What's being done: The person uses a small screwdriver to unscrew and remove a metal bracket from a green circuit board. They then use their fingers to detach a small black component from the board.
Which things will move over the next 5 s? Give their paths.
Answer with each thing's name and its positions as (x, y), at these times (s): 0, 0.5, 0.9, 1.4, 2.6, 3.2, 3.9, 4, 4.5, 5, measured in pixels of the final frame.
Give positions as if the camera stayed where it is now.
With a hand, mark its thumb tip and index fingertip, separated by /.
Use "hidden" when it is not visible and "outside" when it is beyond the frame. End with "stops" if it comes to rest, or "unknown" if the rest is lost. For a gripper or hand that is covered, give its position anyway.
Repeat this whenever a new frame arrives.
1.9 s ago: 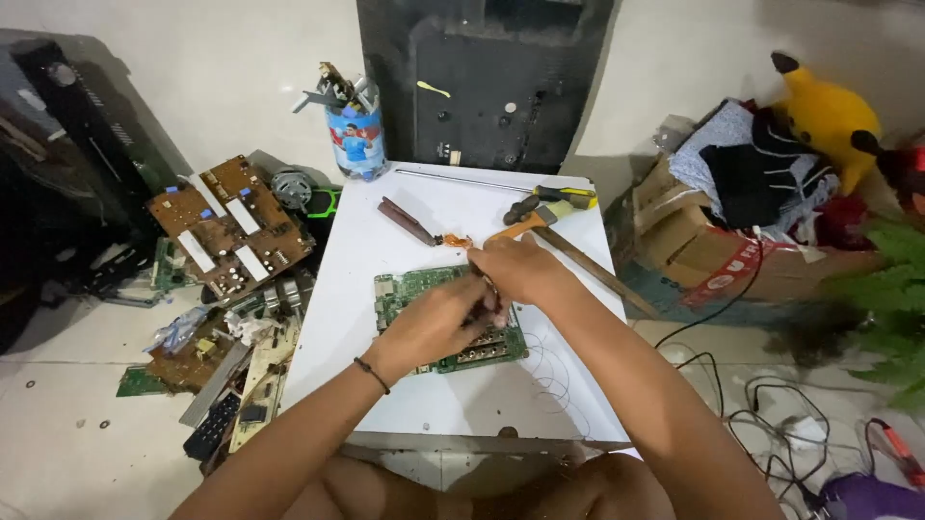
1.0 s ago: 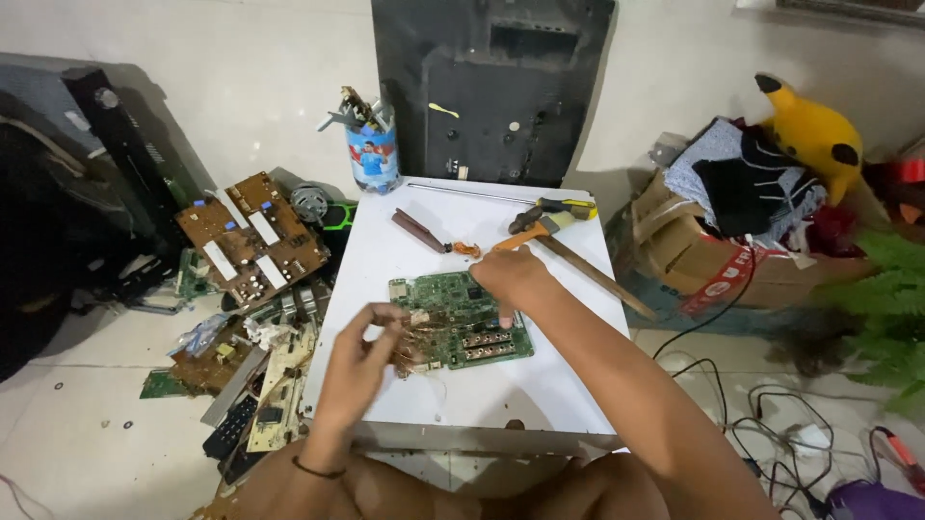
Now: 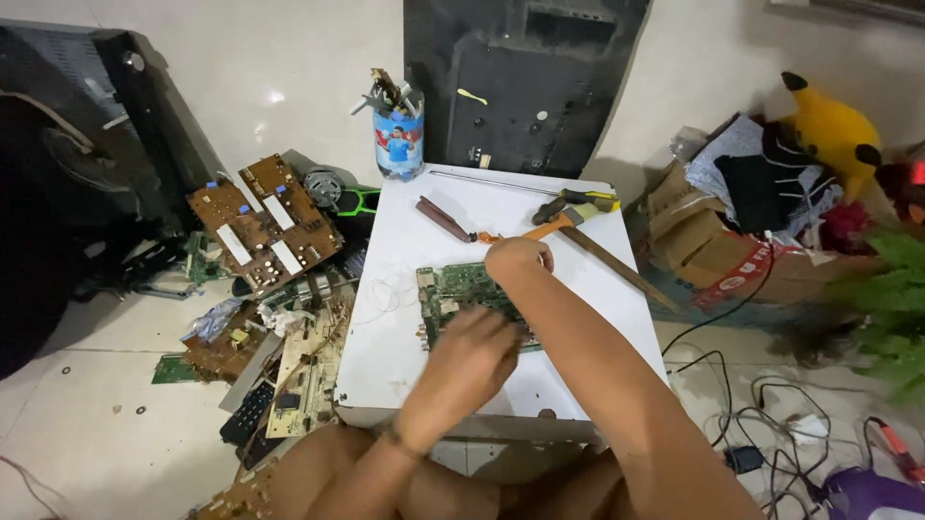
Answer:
small dark screwdriver: hidden hidden (567, 330) (544, 343) (546, 346) (542, 350) (541, 353) (538, 349) stops
left hand: (513, 350)/(518, 343) (516, 332)/(523, 334) (519, 325)/(528, 307) (514, 314)/(519, 318) (498, 348)/(500, 333) (497, 358)/(492, 360) (491, 368)/(493, 363) (489, 370)/(493, 367) (487, 354)/(485, 351) (493, 334)/(482, 331)
right hand: (516, 276)/(516, 270) (489, 276)/(502, 252) (550, 322)/(548, 314) (534, 344)/(532, 320) (536, 336)/(525, 318) (531, 344)/(524, 333) (527, 349)/(528, 343) (524, 352)/(525, 336) (521, 366)/(525, 346) (522, 363)/(528, 350)

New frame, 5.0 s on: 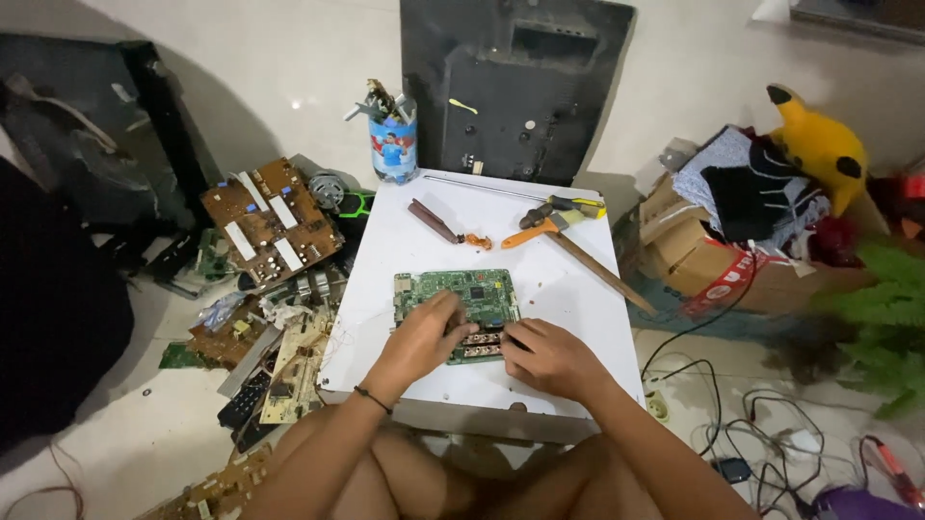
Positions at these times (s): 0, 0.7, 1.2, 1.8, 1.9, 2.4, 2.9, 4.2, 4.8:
small dark screwdriver: (516, 342) (515, 351) (511, 336) (525, 341) (523, 340) (513, 330) (512, 343) (489, 335) (482, 339)
left hand: (469, 331)/(460, 328) (469, 324)/(459, 325) (468, 324)/(457, 324) (469, 320)/(458, 321) (468, 319)/(457, 320) (469, 322)/(458, 321) (469, 321)/(459, 321) (469, 351)/(462, 349) (448, 328)/(443, 323)
right hand: (499, 361)/(506, 349) (506, 347)/(494, 342) (508, 347)/(494, 340) (512, 338)/(499, 329) (510, 338)/(499, 332) (522, 340)/(505, 339) (501, 343)/(488, 333) (493, 341)/(484, 328) (477, 349)/(464, 331)

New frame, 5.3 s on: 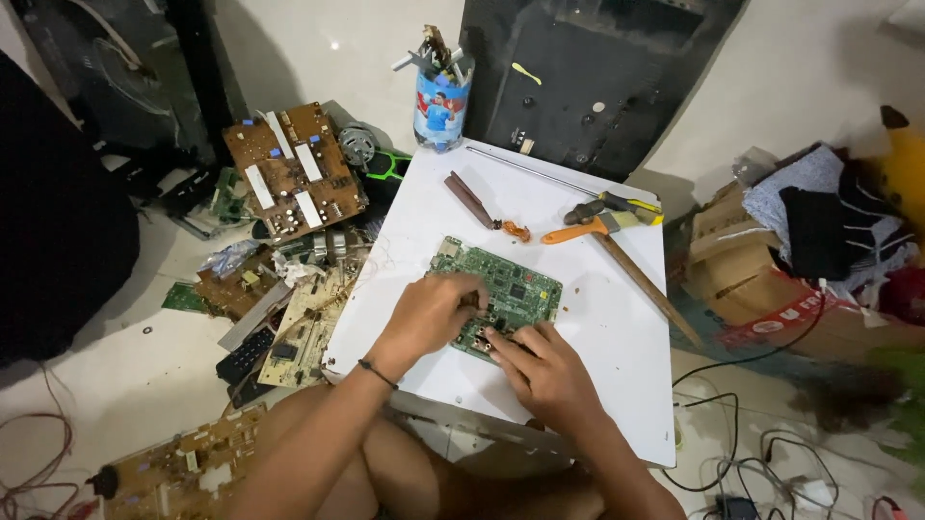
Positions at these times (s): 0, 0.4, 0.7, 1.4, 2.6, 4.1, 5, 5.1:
small dark screwdriver: (512, 344) (513, 352) (511, 350) (502, 353) (492, 352) (501, 356) (521, 339) (523, 334)
left hand: (464, 304)/(482, 311) (468, 314)/(472, 310) (466, 313)/(471, 308) (457, 346)/(467, 341) (477, 399)/(486, 388) (482, 350)/(482, 339) stops
right hand: (496, 355)/(490, 329) (495, 351)/(491, 334) (493, 352)/(497, 343) (488, 349)/(481, 331) (471, 352)/(485, 327) (488, 359)/(485, 323) (504, 334)/(505, 335) (502, 334)/(507, 335)

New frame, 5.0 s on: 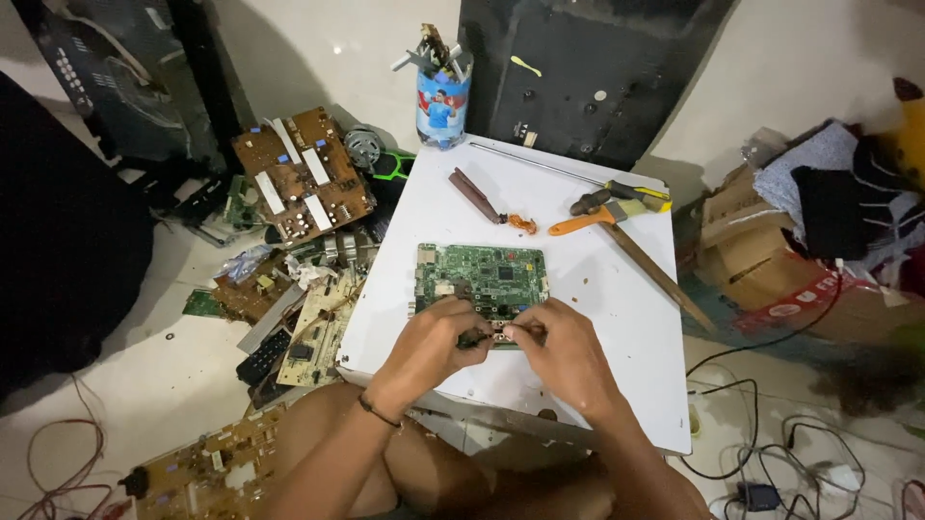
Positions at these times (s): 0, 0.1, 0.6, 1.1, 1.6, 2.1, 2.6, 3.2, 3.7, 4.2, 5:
green circuit board: (481, 295) (481, 293) (480, 293) (487, 295) (488, 297) (490, 298) (494, 295) (495, 297) (497, 299) stops
small dark screwdriver: (529, 331) (532, 325) (533, 325) (545, 366) (571, 353) (569, 331) (559, 321) (569, 368) (570, 376) (588, 359) (583, 333)
left hand: (487, 345)/(486, 333) (486, 343)/(484, 333) (498, 342)/(492, 336) (501, 336)/(504, 329) (501, 338)/(514, 333) (500, 344)/(501, 351) (500, 345)/(517, 340) (534, 345)/(533, 335) (534, 344)/(539, 342) (539, 355)/(537, 347) (534, 353)/(538, 351)
right hand: (512, 327)/(513, 327) (510, 326)/(515, 328) (511, 326)/(521, 331) (527, 357)/(522, 357) (546, 348)/(549, 357) (542, 332)/(547, 334) (533, 330)/(549, 318) (555, 361)/(546, 349) (555, 369)/(546, 367) (560, 355)/(557, 357) (559, 337)/(553, 331)

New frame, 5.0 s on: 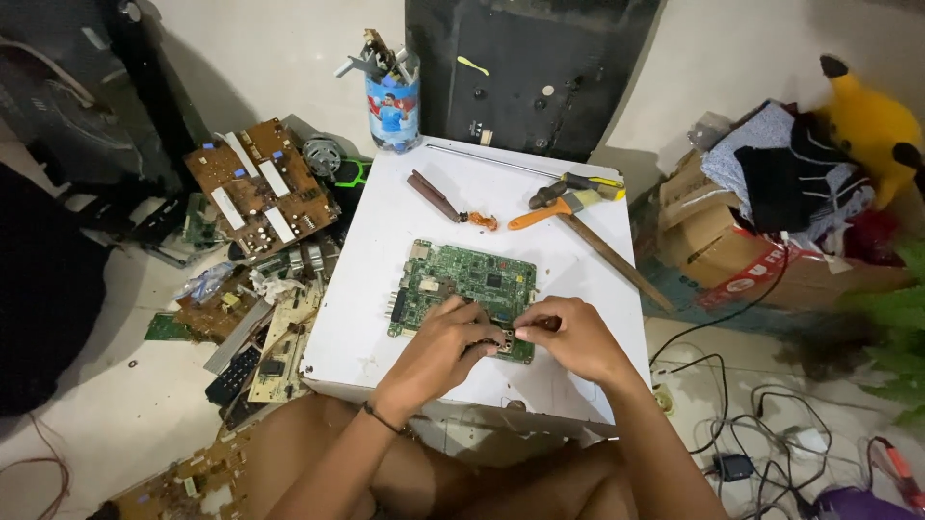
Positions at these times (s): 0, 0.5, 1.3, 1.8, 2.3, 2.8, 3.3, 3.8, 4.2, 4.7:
left hand: (497, 347)/(501, 346) (489, 349)/(497, 328) (549, 437)/(548, 432) (536, 510)/(534, 477) (562, 473)/(553, 453) (565, 379)/(582, 395) (537, 358)/(536, 337) (495, 307)/(513, 295) (298, 359)/(327, 301) (473, 393)/(471, 383)

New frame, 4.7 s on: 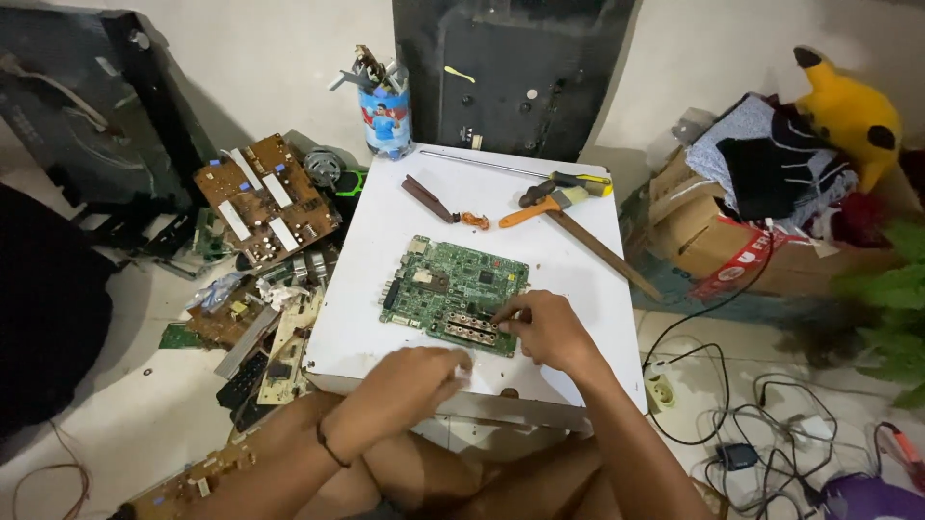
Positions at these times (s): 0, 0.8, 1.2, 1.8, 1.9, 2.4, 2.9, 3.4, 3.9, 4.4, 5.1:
green circuit board: (455, 295) (458, 292) (457, 289) (442, 299) (440, 299) (433, 307) (435, 305) (437, 310) (431, 308) (434, 303) (433, 300)
small dark screwdriver: (517, 316) (514, 317) (513, 312) (512, 309) (518, 306) (514, 322) (515, 325) (516, 327) (516, 317) (497, 337) (501, 336)
left hand: (466, 383)/(464, 374) (508, 391)/(492, 341) (494, 337)/(497, 319) (466, 285)/(468, 285) (466, 281)/(468, 280) (449, 257)/(450, 256) (457, 239)/(462, 231) (437, 260)/(435, 259) (428, 264)/(428, 261) (404, 280)/(400, 278) (468, 321)/(467, 306)
right hand: (502, 322)/(495, 326) (508, 320)/(493, 327) (503, 325)/(499, 325) (509, 285)/(499, 316) (494, 305)/(506, 298) (492, 313)/(499, 307) (491, 317)/(500, 307) (494, 316)/(494, 306) (490, 309)/(495, 304) (485, 328)/(484, 308) (486, 329)/(484, 310)

